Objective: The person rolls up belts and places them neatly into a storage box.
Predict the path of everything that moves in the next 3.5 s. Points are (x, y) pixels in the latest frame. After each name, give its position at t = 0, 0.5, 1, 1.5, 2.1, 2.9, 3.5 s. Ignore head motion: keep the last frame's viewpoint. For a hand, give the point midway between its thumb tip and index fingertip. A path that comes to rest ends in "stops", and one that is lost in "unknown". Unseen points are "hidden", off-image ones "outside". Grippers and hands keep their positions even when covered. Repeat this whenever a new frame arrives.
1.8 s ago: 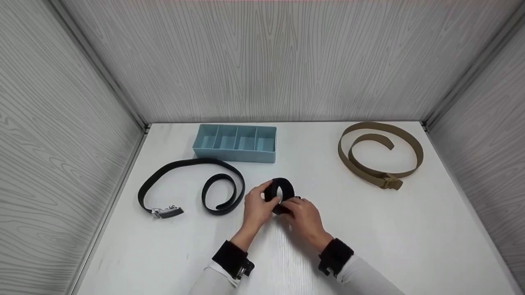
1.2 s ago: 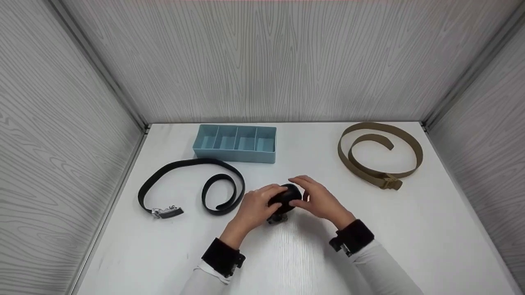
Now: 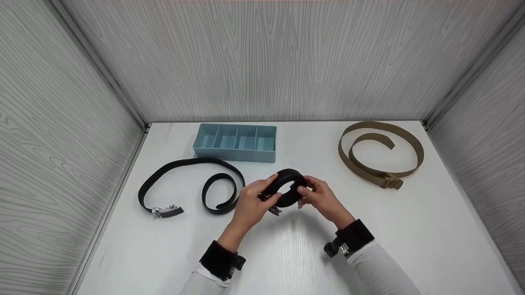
black leather belt with dark buckle: (285, 188) (283, 191) (279, 187) (257, 166) (256, 166) (264, 155) (284, 134)
blue divided storage box: (235, 143) (235, 143) (235, 143) (235, 143) (235, 142) (257, 147) (260, 149)
left hand: (275, 180) (276, 182) (271, 175) (249, 157) (248, 157) (256, 148) (275, 130)
right hand: (292, 182) (289, 181) (285, 178) (275, 165) (274, 161) (287, 161) (285, 176)

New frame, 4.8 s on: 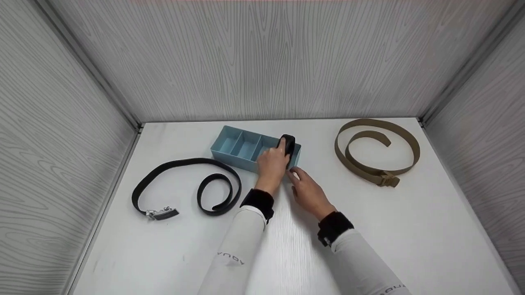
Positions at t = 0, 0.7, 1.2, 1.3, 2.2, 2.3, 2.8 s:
left hand: (283, 142) (286, 149) (271, 161) (270, 161) (246, 171) (236, 174) (228, 189)
right hand: (286, 175) (287, 174) (300, 166) (300, 164) (297, 180) (297, 182) (295, 186)

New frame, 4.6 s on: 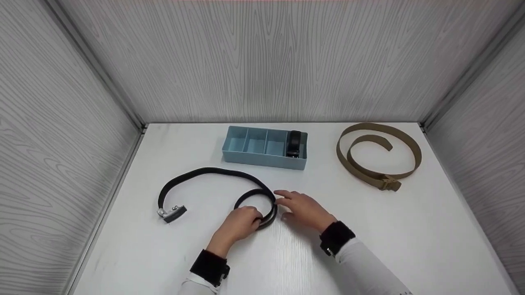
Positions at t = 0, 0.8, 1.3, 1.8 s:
black belt with silver buckle: (223, 195) (241, 199) (264, 198) (285, 194)
right hand: (275, 207) (293, 215) (317, 214) (335, 207)

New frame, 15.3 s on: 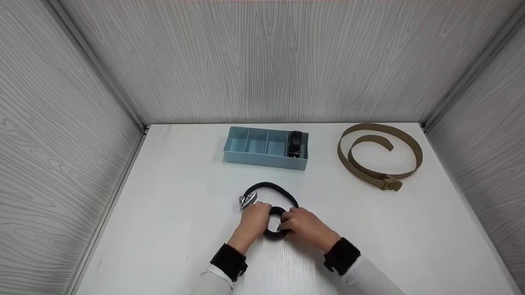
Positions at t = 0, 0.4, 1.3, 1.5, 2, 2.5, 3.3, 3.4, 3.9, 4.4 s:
black belt with silver buckle: (272, 211) (271, 211) (272, 212) (272, 213) (274, 213) (278, 212) (279, 216) (279, 216) (280, 215) (281, 223)
right hand: (278, 230) (278, 231) (277, 232) (277, 230) (281, 226) (276, 228) (278, 228) (278, 227) (276, 227) (288, 208)

